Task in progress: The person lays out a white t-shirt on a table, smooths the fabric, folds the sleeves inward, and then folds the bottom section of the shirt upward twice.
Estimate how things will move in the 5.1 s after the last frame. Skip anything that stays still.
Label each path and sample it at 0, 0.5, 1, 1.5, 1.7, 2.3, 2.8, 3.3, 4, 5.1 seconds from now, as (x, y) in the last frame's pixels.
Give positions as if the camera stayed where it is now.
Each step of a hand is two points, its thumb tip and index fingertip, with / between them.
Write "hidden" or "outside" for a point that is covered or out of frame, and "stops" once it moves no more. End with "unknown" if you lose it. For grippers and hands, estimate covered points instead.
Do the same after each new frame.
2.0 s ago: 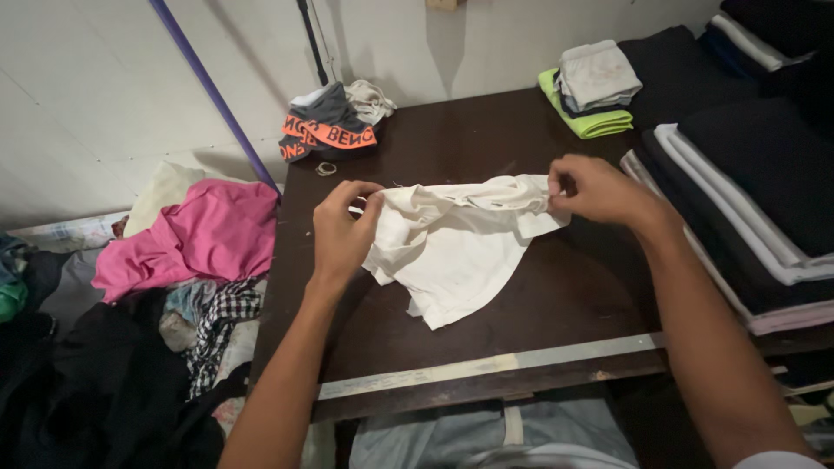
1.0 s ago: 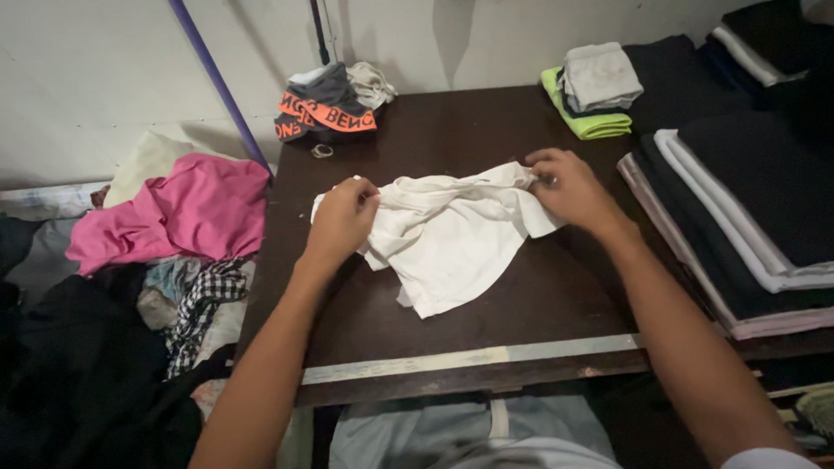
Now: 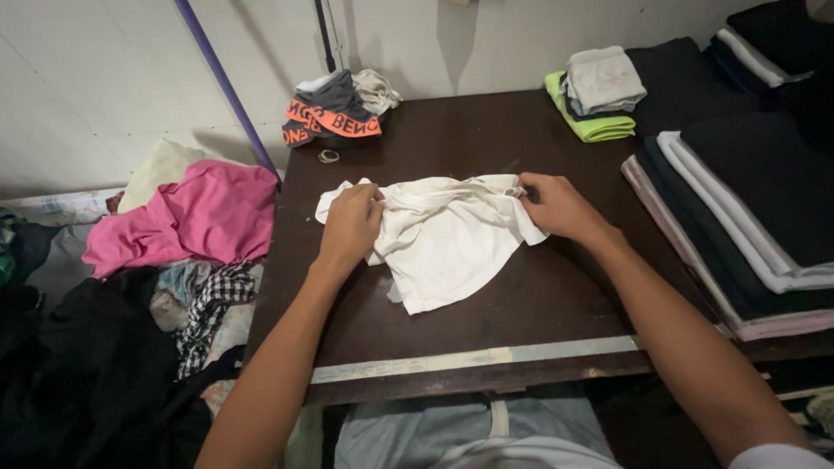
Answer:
white t-shirt with green logo: (440, 236) (495, 325) (480, 330) (476, 328) (481, 328) (477, 324) (470, 317) (474, 302) (463, 291) (455, 287)
left hand: (383, 205)/(378, 202) (355, 178)/(354, 171) (375, 203)/(380, 200) (393, 254)/(375, 222) (371, 237)/(338, 198) (300, 229)/(308, 211) (381, 230)/(377, 211) (395, 218)/(380, 185) (374, 201)/(355, 174) (372, 203)/(356, 175)
right hand: (514, 200)/(514, 192) (530, 177)/(526, 167) (542, 159)/(561, 145) (518, 241)/(513, 212) (528, 231)/(522, 202) (598, 175)/(598, 166) (497, 205)/(498, 182) (493, 207)/(498, 172) (482, 178)/(492, 150) (480, 175)/(490, 147)

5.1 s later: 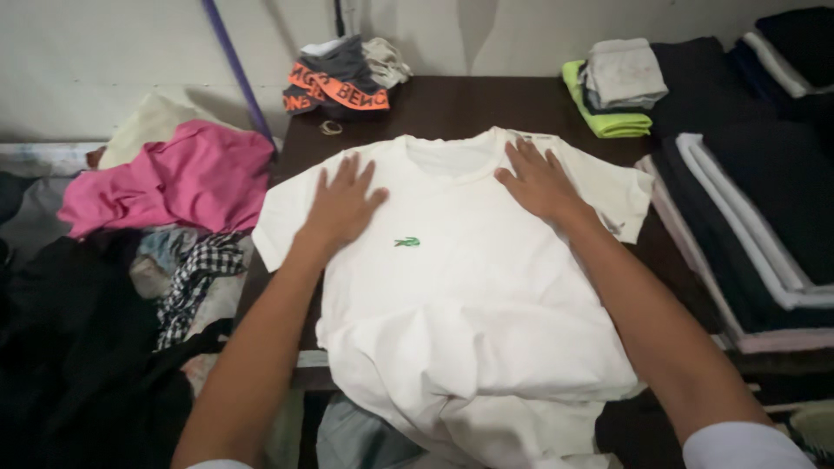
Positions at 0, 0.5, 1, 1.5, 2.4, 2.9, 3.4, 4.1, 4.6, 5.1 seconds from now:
white t-shirt with green logo: (464, 287) (468, 279) (463, 265) (466, 259) (484, 280) (507, 296) (484, 282) (509, 293) (493, 285) (489, 297)
left hand: (385, 194)/(370, 161) (417, 158)/(401, 130) (409, 148)/(393, 121) (411, 143)/(396, 116) (359, 400)/(343, 419) (397, 407)/(395, 415) (376, 411)/(368, 418) (399, 405)/(386, 414) (369, 410)/(359, 413) (313, 393)/(316, 394)
right hand: (500, 173)/(512, 144) (496, 150)/(505, 124) (485, 142)/(495, 116) (486, 138)/(495, 111) (673, 377)/(673, 372) (684, 417)/(686, 417) (659, 388)/(670, 392) (678, 413)/(681, 405) (657, 398)/(657, 395) (685, 385)/(684, 385)

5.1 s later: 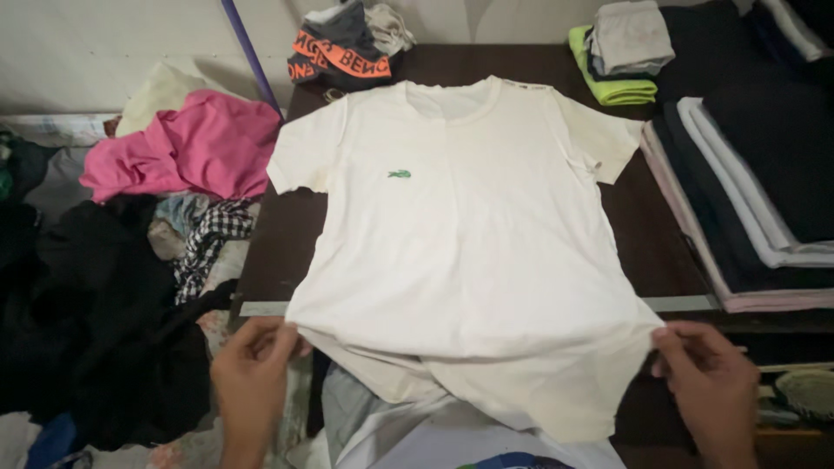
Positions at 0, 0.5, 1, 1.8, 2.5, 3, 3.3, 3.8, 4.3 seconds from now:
white t-shirt with green logo: (467, 241) (466, 239) (461, 234) (479, 237) (487, 233) (493, 231) (476, 243) (477, 233) (466, 241)
left hand: (292, 325)/(296, 326) (290, 343)/(281, 340) (293, 348)/(284, 343) (577, 232)/(588, 214) (612, 250)/(634, 216) (546, 276)/(570, 235) (335, 287)/(332, 256) (305, 314)/(301, 273) (302, 321)/(302, 277)
right hand: (659, 332)/(659, 332) (648, 350)/(647, 349) (656, 341)/(655, 337) (659, 333)/(658, 332) (676, 337)/(676, 338) (678, 341)/(692, 340) (655, 344)/(660, 345) (669, 342)/(675, 344) (656, 346)/(661, 353)

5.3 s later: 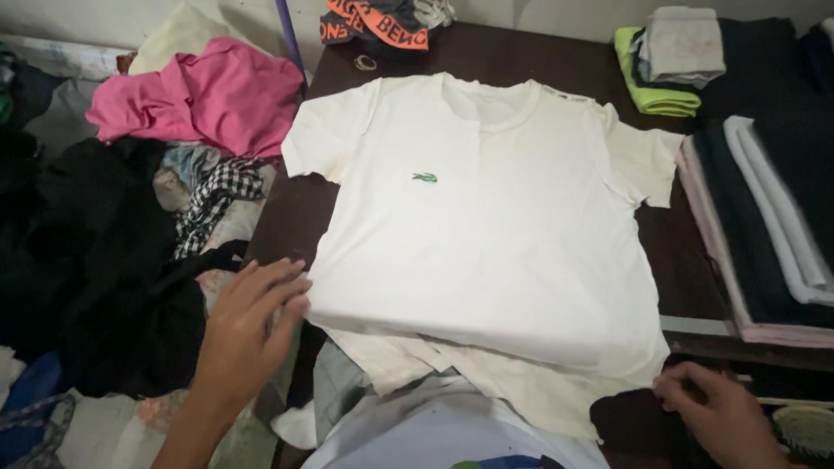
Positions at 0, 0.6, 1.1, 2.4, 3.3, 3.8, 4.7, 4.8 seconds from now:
white t-shirt with green logo: (485, 244) (494, 235) (470, 231) (474, 235) (484, 234) stops
left hand: (303, 300)/(306, 279) (321, 189)/(324, 174) (346, 92)/(356, 76) (382, 99)/(377, 72) (365, 107)/(352, 89) (361, 107)/(355, 91) (362, 107)/(342, 78) (362, 108)/(342, 80)
right hand: (663, 382)/(669, 389) (727, 323)/(727, 338) (628, 120)/(629, 97) (566, 118)/(581, 91) (583, 135)/(592, 114) (595, 136)/(597, 116) (594, 132)/(602, 112) (594, 133)/(603, 112)

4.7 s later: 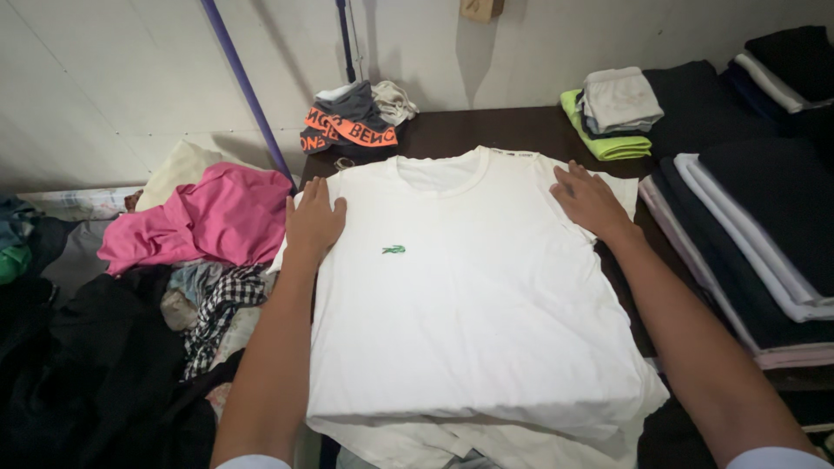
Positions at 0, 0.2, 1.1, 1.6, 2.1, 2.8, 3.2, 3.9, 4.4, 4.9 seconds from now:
white t-shirt with green logo: (463, 302) (463, 302) (463, 302) (463, 302) (463, 302) (463, 302) (463, 302) (461, 298) (459, 295) (444, 299)
left hand: (340, 201)/(320, 178) (340, 201)/(320, 179) (340, 203)/(324, 181) (346, 198)/(323, 177) (342, 196)/(317, 175) (356, 199)/(338, 176) (351, 201)/(334, 176) (270, 204)/(286, 222) (269, 208)/(272, 216) (275, 176)/(274, 170)

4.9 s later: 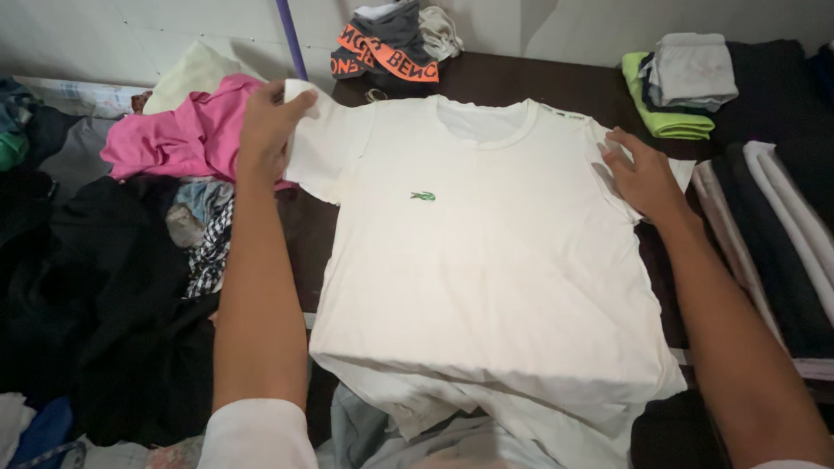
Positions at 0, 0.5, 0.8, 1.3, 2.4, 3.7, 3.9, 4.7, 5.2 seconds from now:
white t-shirt with green logo: (487, 258) (488, 260) (489, 261) (488, 265) (474, 257) (482, 257) (478, 263) (468, 258) (474, 255)
left hand: (313, 96)/(311, 89) (343, 108)/(340, 96) (355, 114)/(352, 106) (370, 125)/(368, 120) (319, 194)/(314, 169) (348, 159)/(352, 147) (395, 153)/(381, 123) (611, 203)/(606, 168) (595, 175)/(597, 170)
right hand: (606, 152)/(613, 135) (610, 155)/(615, 136) (608, 157)/(613, 136) (608, 156)/(612, 137) (410, 169)/(395, 153) (429, 155)/(425, 149) (447, 152)/(443, 141) (689, 151)/(688, 151) (668, 108)/(677, 97)

